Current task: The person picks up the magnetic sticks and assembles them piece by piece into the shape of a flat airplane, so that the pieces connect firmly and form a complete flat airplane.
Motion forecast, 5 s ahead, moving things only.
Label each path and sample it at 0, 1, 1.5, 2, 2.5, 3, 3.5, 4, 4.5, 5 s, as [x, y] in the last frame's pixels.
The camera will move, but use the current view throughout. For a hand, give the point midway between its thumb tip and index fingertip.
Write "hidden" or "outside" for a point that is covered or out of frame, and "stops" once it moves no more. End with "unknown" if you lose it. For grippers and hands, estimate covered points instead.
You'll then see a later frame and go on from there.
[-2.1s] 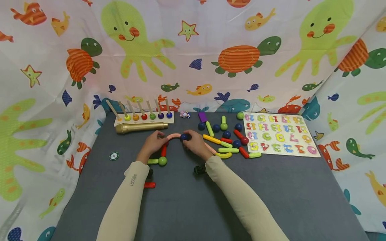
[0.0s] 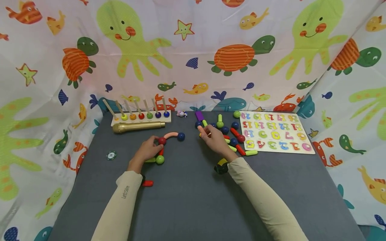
straight pink magnetic stick: [203, 132] [182, 149] stops
dark blue magnetic ball: [198, 125] [198, 125] [198, 125] [198, 125] [197, 125] [197, 126] [196, 127] [192, 140] [192, 157] [184, 162]
left hand: [163, 142] [163, 141] [163, 142] [163, 141] [163, 142] [163, 142] [163, 142] [174, 138] [185, 148] [183, 148]
right hand: [203, 133] [183, 149] [184, 149] [187, 147] [195, 125] [198, 127] [195, 125] [193, 138] [194, 156] [186, 159]

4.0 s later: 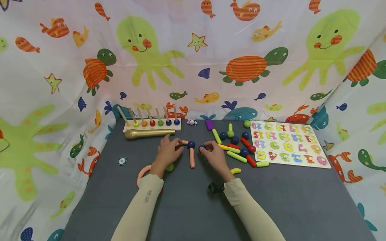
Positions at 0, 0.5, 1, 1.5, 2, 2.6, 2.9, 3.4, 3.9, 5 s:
dark blue magnetic ball: [202, 148] [202, 165] [194, 169] [193, 169] [192, 170] [193, 170] [193, 170] [193, 170] [193, 170] hidden
short red magnetic stick: [234, 146] [234, 146] [234, 146] [234, 146] [234, 146] [234, 146] [233, 145] [233, 140] [202, 145] [177, 165]
left hand: [184, 146] [195, 155] [193, 155] [193, 155] [180, 145] [171, 153] [170, 154] [174, 160] [174, 164] [172, 165]
right hand: [203, 146] [204, 164] [196, 166] [194, 166] [200, 163] [232, 144] [232, 146] [233, 141] [201, 146] [178, 166]

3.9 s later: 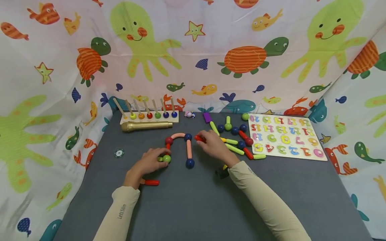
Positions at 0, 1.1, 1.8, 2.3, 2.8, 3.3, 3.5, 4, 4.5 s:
short red magnetic stick: [199, 139] [174, 158] stops
left hand: [171, 157] [169, 158] [173, 158] [174, 159] [174, 158] [174, 158] [174, 157] [173, 158] [161, 160]
right hand: [198, 139] [175, 160] [195, 155] [189, 159] [189, 155] [190, 154] [190, 153] [190, 155] [203, 145]

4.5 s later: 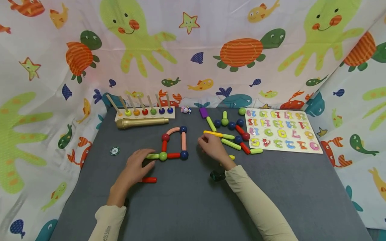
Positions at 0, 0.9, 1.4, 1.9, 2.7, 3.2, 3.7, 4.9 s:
dark blue magnetic ball: [217, 123] [217, 123] [217, 123] [216, 123] [184, 152] [165, 173] [161, 177] [160, 179]
left hand: [157, 157] [152, 182] stops
right hand: [200, 141] [224, 134] [220, 123] [216, 123] [185, 151] [166, 172] [161, 177] [224, 147]

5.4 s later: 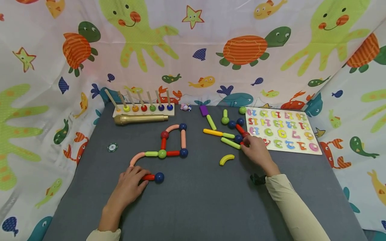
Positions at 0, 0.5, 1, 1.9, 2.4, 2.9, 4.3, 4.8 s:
short red magnetic stick: hidden [244, 142] [251, 137] [203, 154] [168, 181] [160, 191] stops
right hand: [243, 144] [243, 143] [248, 137] [203, 150] [169, 178] [160, 189] [161, 190] [177, 177]

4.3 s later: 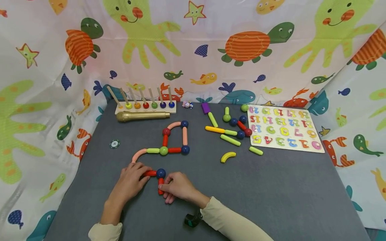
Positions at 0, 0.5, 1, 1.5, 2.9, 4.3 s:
dark blue magnetic ball: [241, 135] [241, 135] [241, 135] [240, 136] hidden [170, 192]
long yellow magnetic stick: [215, 129] [215, 129] [215, 129] [215, 129] [222, 127] [213, 129]
short green magnetic stick: [231, 133] [231, 133] [231, 133] [231, 133] [237, 133] [225, 139]
left hand: [153, 174] [154, 173] [153, 174] [163, 177] [164, 178] [164, 173]
right hand: [163, 187] [178, 174] [213, 149] [241, 133] [242, 138] [168, 195]

